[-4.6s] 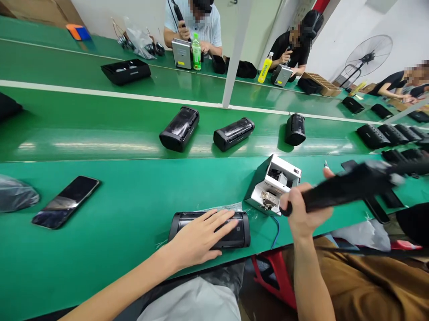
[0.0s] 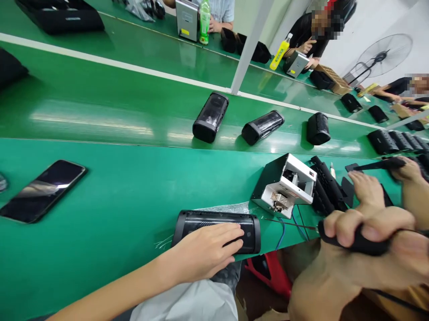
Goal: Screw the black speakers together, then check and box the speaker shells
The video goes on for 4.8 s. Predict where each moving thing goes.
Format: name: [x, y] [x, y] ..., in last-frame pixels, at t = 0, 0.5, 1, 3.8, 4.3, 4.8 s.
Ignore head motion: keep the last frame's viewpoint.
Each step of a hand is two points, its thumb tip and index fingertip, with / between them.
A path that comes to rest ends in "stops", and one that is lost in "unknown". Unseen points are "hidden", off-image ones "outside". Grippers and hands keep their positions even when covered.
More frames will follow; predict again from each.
black electric screwdriver: hidden [334, 226] [314, 231] hidden hidden [423, 235]

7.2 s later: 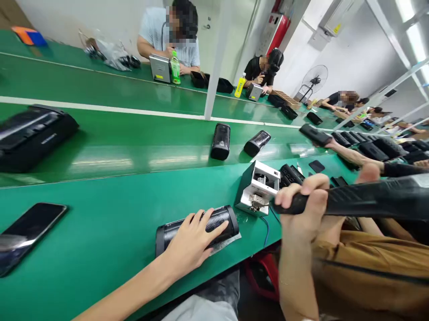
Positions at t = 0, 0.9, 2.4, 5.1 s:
black electric screwdriver: [355, 200] [322, 231] [342, 242] [331, 188]
left hand: [208, 245]/[225, 222] [215, 243]/[227, 217] [211, 237]/[227, 217] [207, 232]/[220, 222]
right hand: [311, 185]/[295, 192] [305, 223]/[297, 234] [289, 235]/[291, 216] [300, 181]/[299, 192]

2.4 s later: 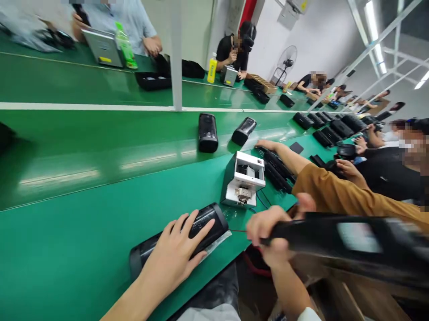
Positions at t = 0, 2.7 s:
black electric screwdriver: [335, 239] [317, 175]
left hand: [197, 245]/[212, 220] [190, 242]/[204, 227]
right hand: [278, 240]/[278, 214] [283, 173]/[284, 183]

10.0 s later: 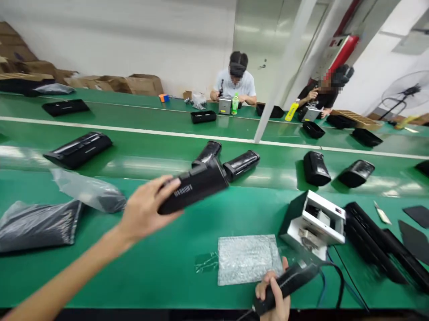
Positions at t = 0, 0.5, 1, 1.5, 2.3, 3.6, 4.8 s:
black electric screwdriver: [287, 285] outside [414, 234] [417, 246] [361, 246] [406, 258] [324, 248]
black speaker: [191, 187] [248, 250] [249, 259] [249, 261] stops
left hand: [178, 208]/[178, 184] [231, 263]/[246, 251] [272, 281]/[282, 274] [273, 286]/[283, 277] [280, 295]/[284, 277] [277, 293]/[282, 279] [278, 292]/[284, 276]
right hand: [274, 279]/[285, 262] outside [358, 224]/[393, 219] [357, 227]/[360, 233] [300, 227]/[322, 223] [349, 233]/[357, 248] [281, 235]/[286, 249]

